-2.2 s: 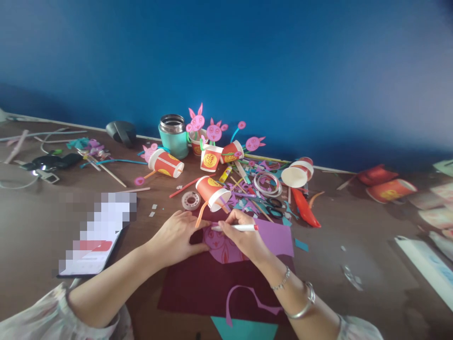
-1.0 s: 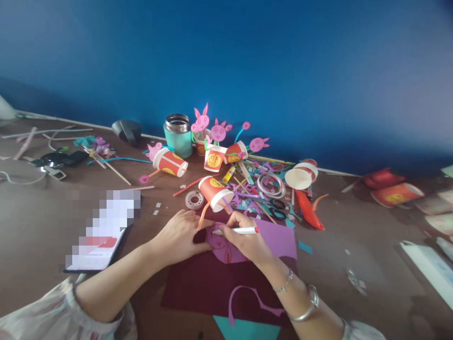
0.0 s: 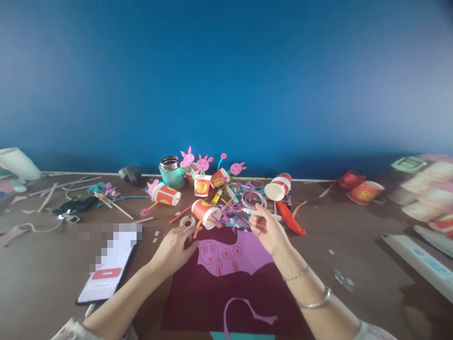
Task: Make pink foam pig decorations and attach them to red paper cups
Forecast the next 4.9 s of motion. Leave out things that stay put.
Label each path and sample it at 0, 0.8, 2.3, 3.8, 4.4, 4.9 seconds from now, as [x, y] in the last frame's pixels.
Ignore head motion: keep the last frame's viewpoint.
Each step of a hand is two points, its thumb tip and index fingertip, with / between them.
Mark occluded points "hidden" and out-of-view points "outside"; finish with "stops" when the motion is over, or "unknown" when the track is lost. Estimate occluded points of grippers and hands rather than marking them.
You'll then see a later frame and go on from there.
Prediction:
pink sheet with red drawings: [226, 257] [226, 257] [228, 249] [229, 248] [234, 250] [234, 250]
white marker with red end: [259, 214] [276, 225] [246, 242] [267, 218] [285, 215] [280, 236]
red paper cup with straw arms: [206, 213] [211, 208] [200, 204] stops
left hand: [198, 240]/[199, 234] [210, 214]/[210, 199] [208, 253]/[224, 247] [210, 238]/[216, 233] [240, 212]/[249, 206] [240, 202]/[241, 206]
right hand: [255, 205]/[257, 212] [262, 211]/[260, 220] [234, 246]/[242, 248] [261, 211]/[262, 218] [275, 208]/[268, 212] [259, 230]/[254, 229]

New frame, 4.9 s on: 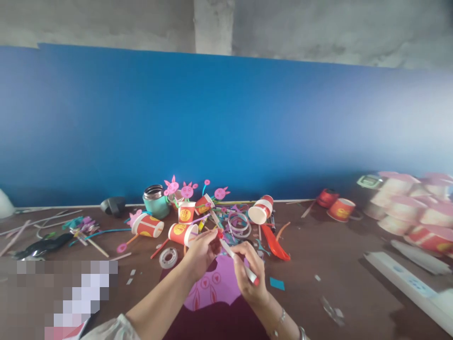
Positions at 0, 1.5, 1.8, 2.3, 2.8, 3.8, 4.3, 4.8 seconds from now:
pink sheet with red drawings: [212, 286] [213, 286] [212, 285] [210, 276] [207, 231] [203, 224] [202, 226] [205, 229]
white marker with red end: [239, 263] [200, 254] [193, 251] stops
red marker cap: [220, 234] [195, 254] [193, 251] [193, 251] hidden hidden hidden hidden
black-handled scissors: hidden hidden hidden hidden [233, 234] [216, 255] [219, 254] [223, 251]
left hand: [219, 229]/[221, 232] [199, 316]/[205, 272] [201, 324]/[203, 276] [195, 285]/[204, 267] [203, 239]/[204, 232] [203, 239]/[207, 237] [205, 242]/[212, 243] [208, 242]/[214, 249]
right hand: [236, 258]/[231, 258] [219, 258]/[210, 252] [240, 248]/[231, 244] [253, 233]/[239, 227] [219, 235]/[226, 232] [203, 260]/[205, 253] [205, 255]/[209, 257] [210, 250]/[216, 248]

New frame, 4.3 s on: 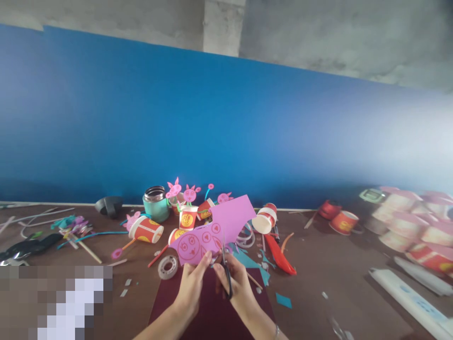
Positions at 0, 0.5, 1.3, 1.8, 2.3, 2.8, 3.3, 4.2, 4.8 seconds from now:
pink sheet with red drawings: [209, 235] [211, 238] [204, 241] [196, 242] [188, 248] [186, 253] [191, 248] [193, 245] [193, 242]
black-handled scissors: [225, 266] [229, 263] [235, 253] [240, 255] [225, 263] [213, 278] [215, 273] [217, 272] [218, 270]
plain pink offcut: hidden hidden [245, 229] [234, 235] stops
left hand: [211, 252]/[217, 253] [214, 253]/[220, 260] [210, 254]/[210, 263] [202, 254]/[202, 267] [202, 257]/[202, 255] [200, 259]/[200, 254] [205, 255]/[204, 248] [204, 253]/[205, 249] [204, 250]/[206, 254]
right hand: [212, 268]/[214, 270] [217, 262]/[222, 259] [227, 261]/[231, 266] [241, 255]/[231, 262] [216, 269]/[215, 269] [200, 285]/[200, 279] [202, 280]/[203, 275] [203, 279]/[208, 277] [204, 276]/[211, 278]

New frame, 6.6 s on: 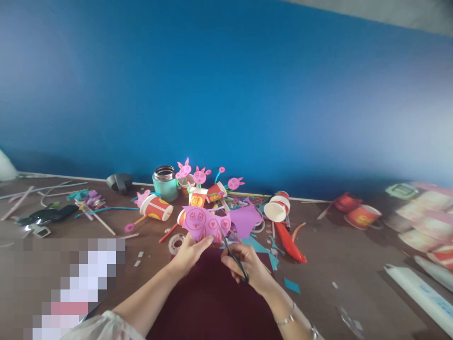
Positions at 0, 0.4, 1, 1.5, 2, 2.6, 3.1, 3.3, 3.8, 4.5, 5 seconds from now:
pink sheet with red drawings: [205, 224] [207, 224] [212, 217] [224, 213] [229, 220] [232, 224] [232, 226] stops
left hand: [217, 236]/[219, 237] [215, 237]/[217, 237] [210, 228]/[211, 231] [212, 228]/[210, 234] [213, 230]/[209, 238] [214, 230]/[210, 239] [214, 231]/[211, 240] [215, 231]/[211, 240] [215, 231]/[212, 241] [217, 234]/[211, 246] [218, 234]/[212, 246]
right hand: [221, 260]/[223, 261] [221, 259]/[225, 262] [222, 259]/[225, 263] [224, 261]/[225, 265] [224, 266]/[224, 266] stops

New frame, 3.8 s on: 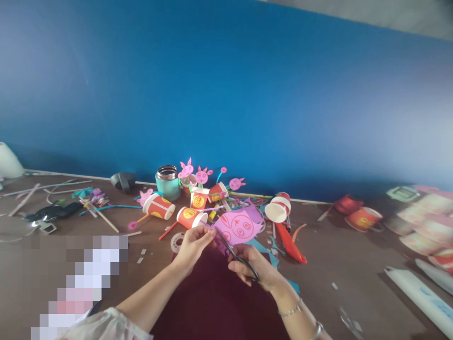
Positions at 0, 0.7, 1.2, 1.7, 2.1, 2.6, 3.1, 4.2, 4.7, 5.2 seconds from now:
pink sheet with red drawings: [237, 228] [237, 228] [236, 227] [237, 228] [238, 232] [240, 244] [241, 250] [232, 241] [233, 259] [229, 229]
black-handled scissors: [235, 256] [235, 257] [234, 257] [233, 257] [235, 258] [237, 259] [240, 265] [242, 240] [248, 251] [265, 234]
left hand: [217, 230]/[214, 240] [219, 233]/[212, 245] [220, 233]/[213, 245] [220, 236]/[213, 246] [221, 238]/[212, 247] [221, 242]/[214, 250] [220, 252]/[215, 257] [222, 253]/[223, 259] [221, 239]/[219, 236] [216, 232]/[208, 236]
right hand: [227, 265]/[231, 262] [227, 267]/[230, 264] [226, 267]/[230, 263] [225, 266]/[228, 263] [227, 267]/[229, 263] [230, 271]/[233, 270] [234, 278]/[237, 276] [239, 247]/[237, 255] [244, 263]/[251, 265] [254, 232]/[249, 232]

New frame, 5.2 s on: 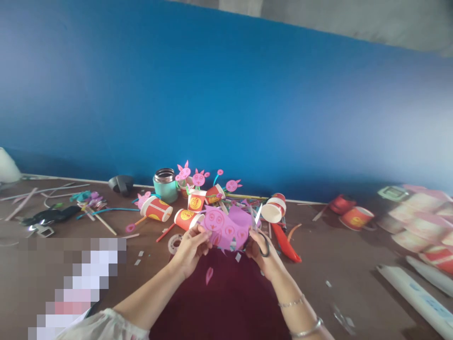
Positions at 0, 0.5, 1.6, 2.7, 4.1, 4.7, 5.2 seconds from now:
pink sheet with red drawings: [225, 230] [213, 217] [216, 220] [215, 220] [217, 220] stops
black-handled scissors: [260, 233] [229, 253] stops
left hand: [213, 233]/[204, 237] [212, 230]/[207, 234] [217, 234]/[211, 240] [213, 231]/[209, 235] [211, 230]/[205, 234] [206, 225]/[200, 228] [213, 230]/[211, 238]
right hand: [249, 231]/[244, 232] [217, 258]/[218, 257] [216, 252]/[220, 255] [217, 254]/[221, 260] [215, 255]/[221, 260] stops

